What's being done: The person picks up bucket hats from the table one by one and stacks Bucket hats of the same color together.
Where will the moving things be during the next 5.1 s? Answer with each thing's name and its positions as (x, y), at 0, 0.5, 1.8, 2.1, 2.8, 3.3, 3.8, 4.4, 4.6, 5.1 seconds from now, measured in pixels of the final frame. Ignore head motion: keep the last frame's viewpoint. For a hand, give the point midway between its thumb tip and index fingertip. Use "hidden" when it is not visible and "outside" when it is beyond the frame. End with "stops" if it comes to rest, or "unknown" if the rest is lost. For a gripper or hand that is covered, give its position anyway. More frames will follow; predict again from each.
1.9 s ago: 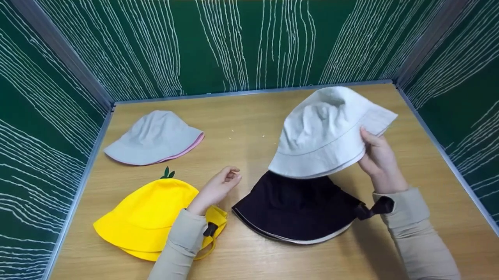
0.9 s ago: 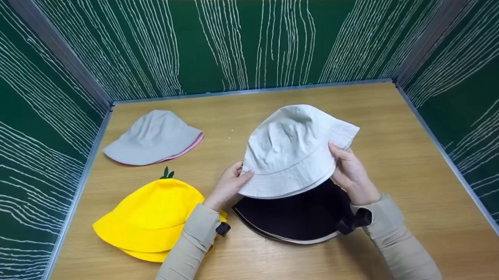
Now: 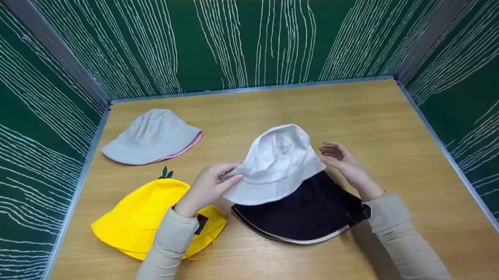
white bucket hat: (277, 164) (269, 162) (223, 156) stops
left hand: (254, 171) (243, 167) (192, 153) (192, 154) (192, 156) (195, 155) (233, 184) (243, 197) (228, 178) (163, 139)
right hand: (330, 150) (319, 165) (275, 158) (274, 158) (279, 157) (277, 151) (288, 170) (306, 193) stops

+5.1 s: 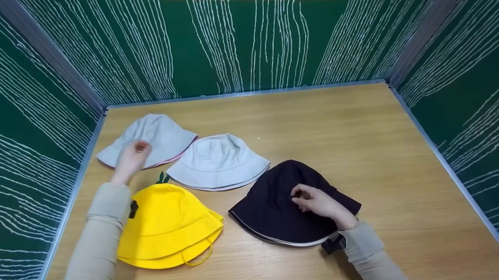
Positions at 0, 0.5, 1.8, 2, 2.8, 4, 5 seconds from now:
white bucket hat with pink lining: (150, 139) (150, 139) (148, 140) (147, 139) (143, 136) (163, 131) (203, 159)
left hand: (159, 144) (128, 147) (149, 158) (153, 157) (144, 144) (158, 124) (192, 152)
right hand: (302, 197) (301, 197) (302, 197) (302, 197) (302, 197) (301, 197) (280, 165)

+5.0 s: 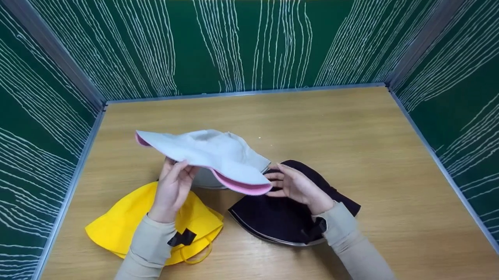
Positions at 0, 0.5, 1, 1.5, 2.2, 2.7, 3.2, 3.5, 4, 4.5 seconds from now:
white bucket hat with pink lining: (207, 157) (224, 175) (242, 178) (260, 181) (259, 186) (244, 179) (234, 168) (230, 160) (226, 147) (220, 155)
left hand: (196, 150) (213, 169) (209, 199) (218, 174) (232, 187) (208, 178) (198, 167) (193, 160) (190, 148) (186, 154)
right hand: (282, 165) (268, 173) (277, 159) (292, 149) (304, 152) (300, 151) (291, 156) (288, 151) (282, 140) (275, 146)

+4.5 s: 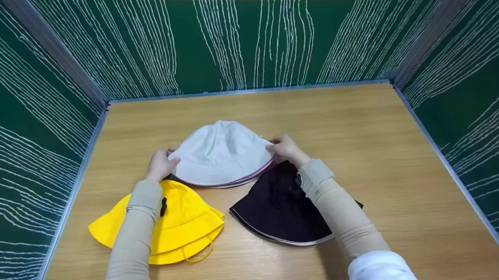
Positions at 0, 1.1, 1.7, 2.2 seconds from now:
left hand: (187, 153) (184, 158) (184, 163) unknown

